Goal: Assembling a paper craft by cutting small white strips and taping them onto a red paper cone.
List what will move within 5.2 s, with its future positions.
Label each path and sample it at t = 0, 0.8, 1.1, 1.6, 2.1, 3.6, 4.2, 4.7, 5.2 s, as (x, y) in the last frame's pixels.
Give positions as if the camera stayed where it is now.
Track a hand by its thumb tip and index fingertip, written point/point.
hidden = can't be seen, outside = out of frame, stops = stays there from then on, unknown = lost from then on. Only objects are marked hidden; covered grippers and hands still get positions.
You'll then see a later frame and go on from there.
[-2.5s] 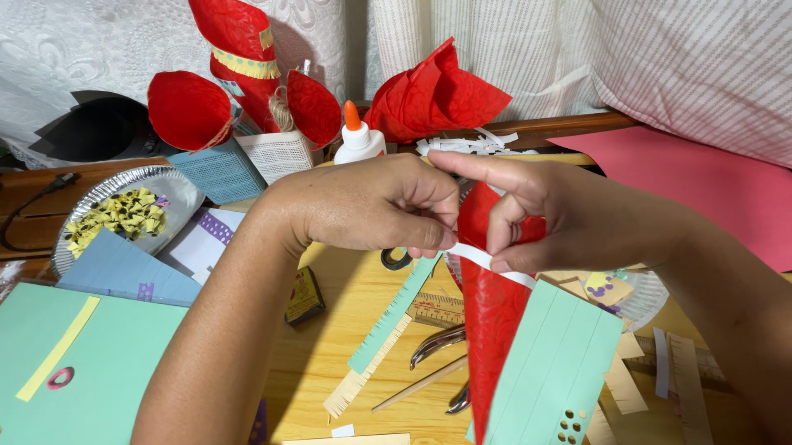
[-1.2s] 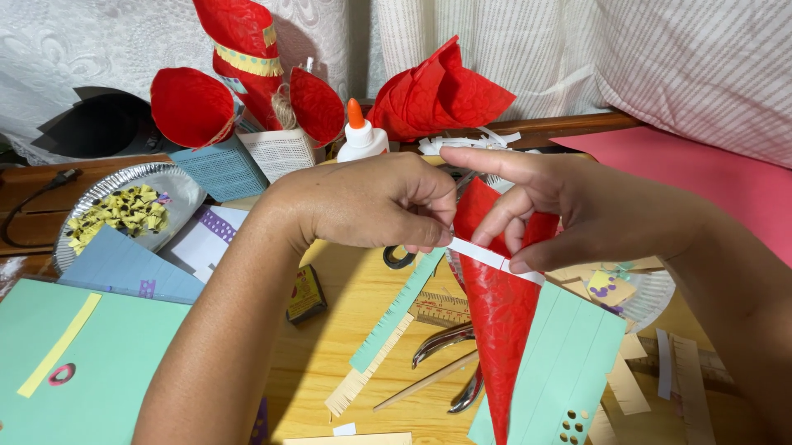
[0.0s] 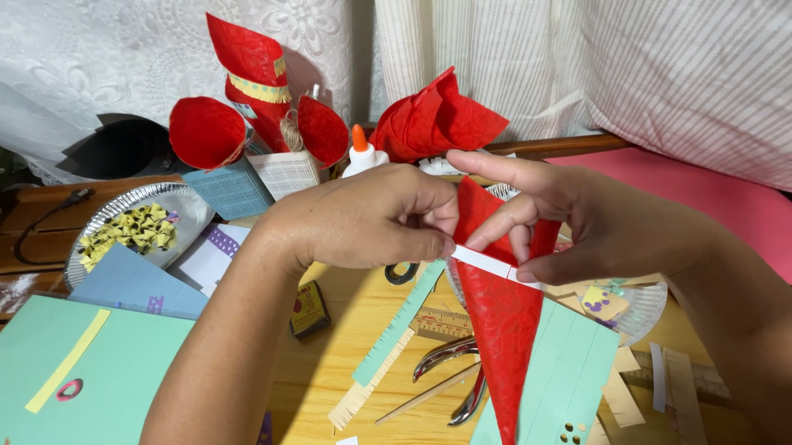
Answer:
red paper cone: (505, 309) (478, 305) (489, 305) (493, 284) (484, 280) (492, 297) (488, 298) (501, 304) (505, 301)
narrow white tape strip: (481, 261) (473, 258) (470, 253) (480, 243) (482, 236) (486, 248) (493, 251) (498, 254) (489, 250)
left hand: (449, 252)/(429, 246) (448, 241)/(424, 244) (438, 248)/(430, 254) (408, 172)/(404, 178) (475, 230)/(475, 230) (461, 242)/(458, 242) (494, 249)/(472, 259) (477, 246)/(450, 254) (463, 238)/(440, 248)
right hand: (518, 275)/(457, 156) (494, 281)/(452, 150) (494, 265)/(454, 144) (503, 258)/(472, 125) (496, 248)/(466, 117) (513, 258)/(468, 139) (513, 260)/(461, 135) (526, 256)/(463, 147) (526, 260)/(468, 152)

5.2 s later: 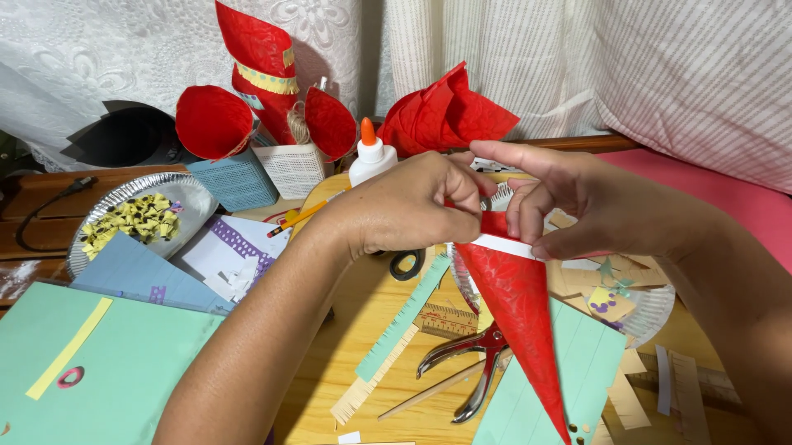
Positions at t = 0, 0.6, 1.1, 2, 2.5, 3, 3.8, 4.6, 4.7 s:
red paper cone: (516, 297) (512, 296) (529, 252) (501, 290) stops
narrow white tape strip: (500, 245) (504, 249) (524, 202) (540, 224) (540, 224) (540, 224) hidden hidden hidden
black-handled scissors: (410, 260) (410, 260) (410, 260) (424, 223) (403, 199) (370, 181) (364, 186) (387, 191) (385, 190)
white tape roll: hidden hidden (458, 217) (458, 217) (452, 213) (461, 186) (437, 204) (432, 211) (456, 187)
left hand: (472, 233)/(449, 242) (486, 250)/(475, 249) (444, 172)/(446, 177) (392, 248)/(404, 234) (417, 253)/(412, 214) (412, 226)/(393, 171) (424, 237)/(414, 174) (439, 238)/(414, 201) (435, 235)/(409, 202)
right hand: (535, 257)/(479, 146) (531, 256)/(473, 154) (558, 213)/(517, 147) (520, 195)/(508, 168) (468, 240)/(450, 231) (504, 215)/(482, 205) (475, 228)/(450, 197) (460, 242)/(444, 240) (480, 229)/(458, 238)

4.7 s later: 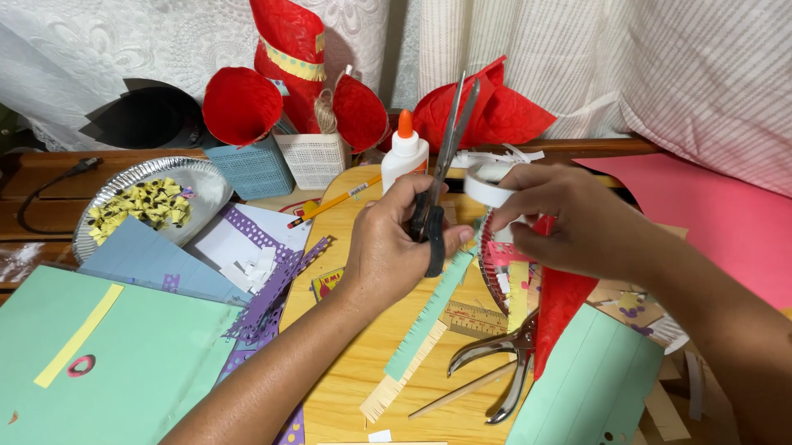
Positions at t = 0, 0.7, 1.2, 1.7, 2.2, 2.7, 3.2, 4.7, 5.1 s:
black-handled scissors: (438, 185) (393, 173) (414, 172) (432, 181) (443, 180) (443, 185) (448, 239) (442, 208) (388, 155)
white tape roll: (497, 185) (453, 225) (444, 244) (448, 252) (474, 261) (480, 269) (468, 273) (463, 276) (437, 259)
mint green fringed paper strip: (429, 315) (429, 315) (429, 315) (429, 315) (429, 315) (429, 315) (429, 315) (413, 324) (414, 319)
left hand: (469, 234)/(443, 199) (434, 199)/(403, 162) (428, 222)/(415, 166) (441, 230)/(429, 169) (445, 230)/(433, 167) (460, 232)/(444, 186) (432, 268)/(461, 226) (431, 254)/(441, 227) (428, 196)/(410, 149)
right hand: (513, 229)/(488, 237) (509, 257)/(473, 193) (480, 261)/(441, 207) (476, 259)/(465, 230) (485, 227)/(487, 228) (498, 216)/(493, 206) (483, 278)/(464, 223) (464, 290)/(466, 228) (457, 289)/(468, 207)

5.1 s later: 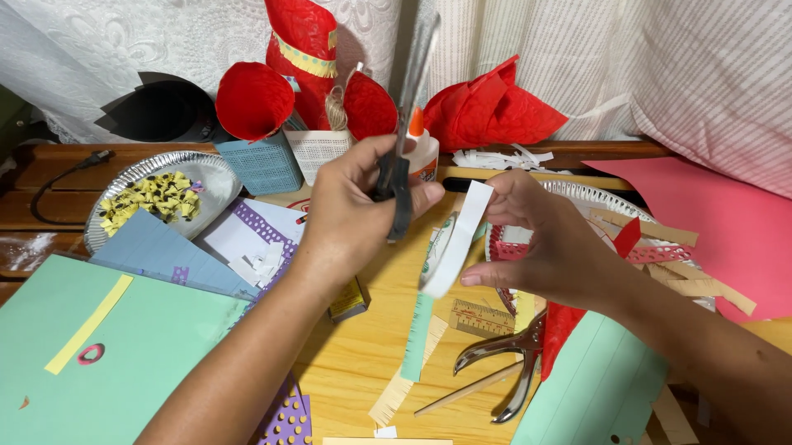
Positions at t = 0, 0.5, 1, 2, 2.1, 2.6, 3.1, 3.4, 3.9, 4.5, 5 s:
black-handled scissors: (400, 151) (375, 216) (388, 249) (399, 249) (398, 249) (398, 254) (361, 249) (341, 234) (371, 194) (430, 153) (432, 169)
white tape roll: (445, 256) (468, 260) (465, 269) (465, 272) (464, 273) (465, 271) (469, 249) (480, 244) (484, 271) stops
wide white tape piece: (473, 208) (477, 206) (468, 219) (467, 222) (466, 223) (468, 221) (464, 195) (470, 155) (501, 172) (485, 196) (466, 203)
left hand: (439, 193)/(421, 145) (330, 258)/(387, 231) (327, 274)/(395, 240) (334, 262)/(412, 248) (335, 260)/(415, 251) (350, 280)/(412, 261) (306, 278)/(355, 263) (279, 267)/(354, 238) (364, 257)/(392, 204) (470, 194)/(445, 144) (461, 210)/(446, 167)
right hand: (465, 287)/(478, 205) (477, 275)/(481, 203) (474, 286)/(470, 207) (472, 291)/(466, 209) (473, 291)/(468, 209) (472, 291)/(463, 205) (479, 273)/(470, 189) (490, 258)/(477, 150) (517, 213)/(512, 180) (500, 214)/(490, 200) (505, 209)/(499, 154)

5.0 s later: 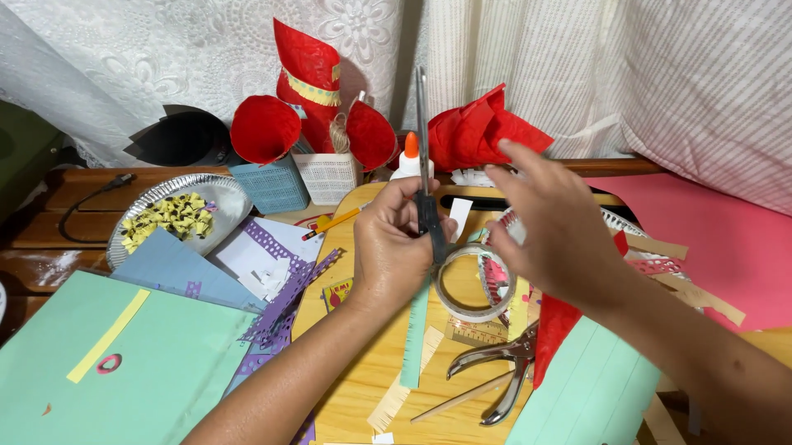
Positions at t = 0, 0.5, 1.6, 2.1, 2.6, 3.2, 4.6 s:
black-handled scissors: (426, 188) (429, 190) (482, 232) (481, 236) (482, 238) (481, 241) (485, 236)
wide white tape piece: (458, 219) (464, 223) (543, 151) (518, 174) stops
left hand: (453, 225)/(439, 186) (461, 229)/(444, 187) (481, 296)/(493, 222) (486, 289)/(495, 213) (487, 290)/(495, 215) (489, 289)/(497, 214) (487, 289)/(491, 226)
right hand: (494, 225)/(487, 174) (477, 236)/(473, 230) (550, 166)/(546, 167) (525, 190)/(518, 189) stops

